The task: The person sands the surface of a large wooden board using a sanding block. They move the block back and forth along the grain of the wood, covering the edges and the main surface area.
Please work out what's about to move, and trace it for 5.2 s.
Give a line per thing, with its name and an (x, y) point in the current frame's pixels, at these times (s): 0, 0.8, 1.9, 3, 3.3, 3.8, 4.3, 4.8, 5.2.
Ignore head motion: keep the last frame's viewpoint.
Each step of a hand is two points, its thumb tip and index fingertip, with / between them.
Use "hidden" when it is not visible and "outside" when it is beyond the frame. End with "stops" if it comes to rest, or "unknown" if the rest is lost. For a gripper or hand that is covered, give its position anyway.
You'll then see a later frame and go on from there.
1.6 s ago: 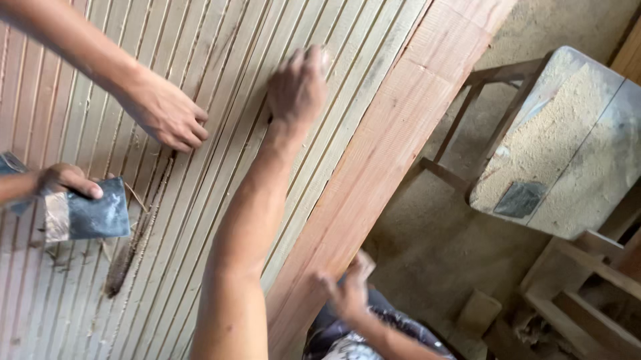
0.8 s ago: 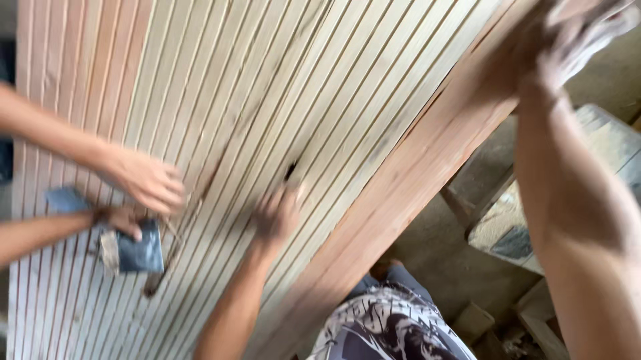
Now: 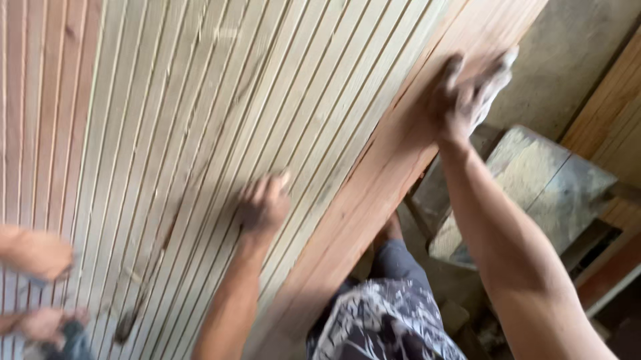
small sanding block wrapped in sandpaper: (284, 179) outside outside outside outside outside outside outside outside
left hand: (278, 183)/(280, 180) outside outside outside outside outside outside outside outside
right hand: (458, 55)/(513, 53) (450, 62)/(516, 46) outside outside outside outside outside outside outside

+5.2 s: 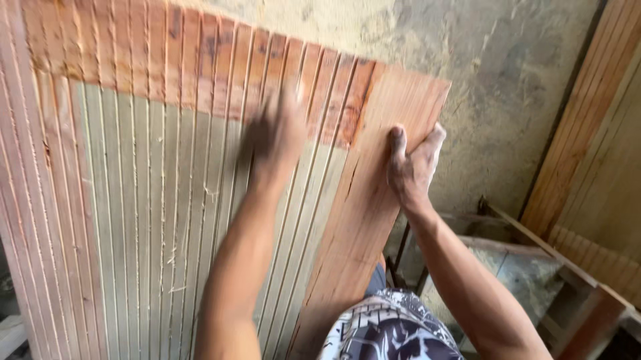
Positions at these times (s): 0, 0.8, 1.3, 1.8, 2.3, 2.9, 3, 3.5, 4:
small sanding block wrapped in sandpaper: (299, 92) (289, 134) (269, 274) (395, 182) (441, 126) (415, 225) (409, 222) (360, 148) (271, 91)
left hand: (297, 105)/(289, 85) (286, 150)/(283, 145) (272, 275)/(271, 282) (397, 161)/(395, 170) (490, 150)/(452, 137) (427, 230)/(437, 209) (420, 229)/(430, 207) (396, 160)/(395, 151) (336, 232)/(355, 259)
right hand: (399, 123)/(432, 118) (399, 129)/(434, 124) (405, 155)/(448, 125) (411, 210)/(383, 184) (436, 119)/(440, 128) (344, 231)/(335, 230) (341, 226)/(336, 226) (345, 148)/(361, 140) (280, 92)/(282, 73)

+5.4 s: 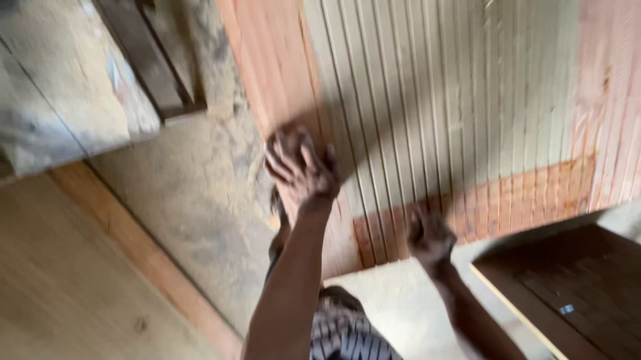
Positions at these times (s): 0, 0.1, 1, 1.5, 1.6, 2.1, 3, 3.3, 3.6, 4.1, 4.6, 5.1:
small sanding block wrapped in sandpaper: (419, 214) (410, 166) (402, 80) (422, 252) (422, 251) (407, 105) (419, 257) (422, 261) (425, 265) (419, 206) (414, 174) (409, 137)
left hand: (327, 139)/(298, 122) (325, 139)/(296, 121) (325, 142)/(294, 123) (330, 152)/(302, 135) (329, 153)/(301, 135) (327, 149)/(299, 131) (329, 150)/(300, 130) (325, 148)/(299, 130) (328, 150)/(304, 136) (324, 148)/(300, 131) stops
right hand: (413, 203)/(415, 192) (410, 160)/(410, 150) (404, 88)/(402, 77) (419, 236)/(419, 253) (421, 242)/(422, 256) (403, 117)/(403, 116) (413, 247)/(413, 254) (398, 116)/(402, 103) (418, 238)/(418, 227) (411, 196)/(412, 188) unknown

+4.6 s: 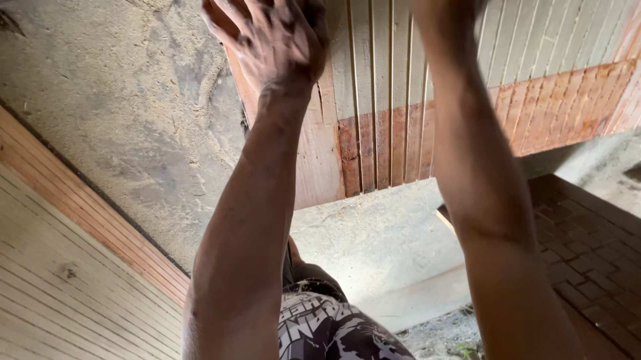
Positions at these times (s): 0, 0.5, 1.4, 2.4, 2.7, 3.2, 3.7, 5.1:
small sanding block wrapped in sandpaper: (434, 50) outside outside outside hidden outside outside hidden

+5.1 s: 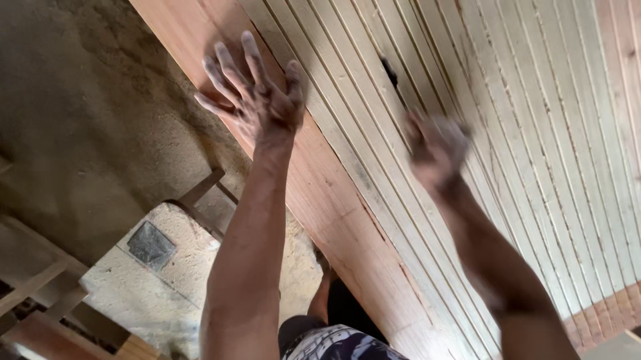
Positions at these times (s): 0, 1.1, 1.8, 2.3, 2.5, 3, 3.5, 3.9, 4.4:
small sanding block wrapped in sandpaper: (416, 124) outside outside outside outside outside outside outside hidden
left hand: (298, 65)/(248, 36) outside outside outside outside outside outside outside outside
right hand: (414, 127)/(419, 124) outside outside outside outside outside outside outside unknown

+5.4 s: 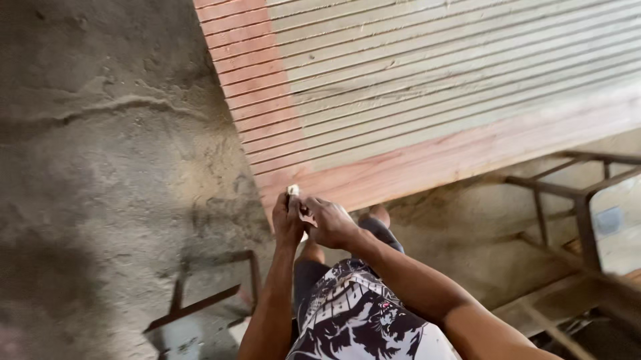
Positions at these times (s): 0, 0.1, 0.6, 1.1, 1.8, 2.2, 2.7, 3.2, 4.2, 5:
small sanding block wrapped in sandpaper: (297, 203) (294, 206) (280, 144) (265, 102) (319, 102) (292, 103) (278, 105) (300, 101) (377, 85) (378, 79)
left hand: (297, 191)/(300, 193) (294, 194)/(296, 202) (280, 145)/(280, 151) (265, 100)/(258, 103) (319, 96)/(312, 96) (300, 98)/(292, 100) (281, 101)/(274, 102) (308, 95)/(300, 95) (382, 81)/(375, 81) (380, 79)/(373, 79)
right hand: (306, 222)/(304, 202) (307, 232)/(305, 211) (456, 151)/(463, 152) (454, 134)/(474, 143) (463, 146)/(465, 154) (461, 151)/(465, 159) (456, 148)/(463, 157) unknown

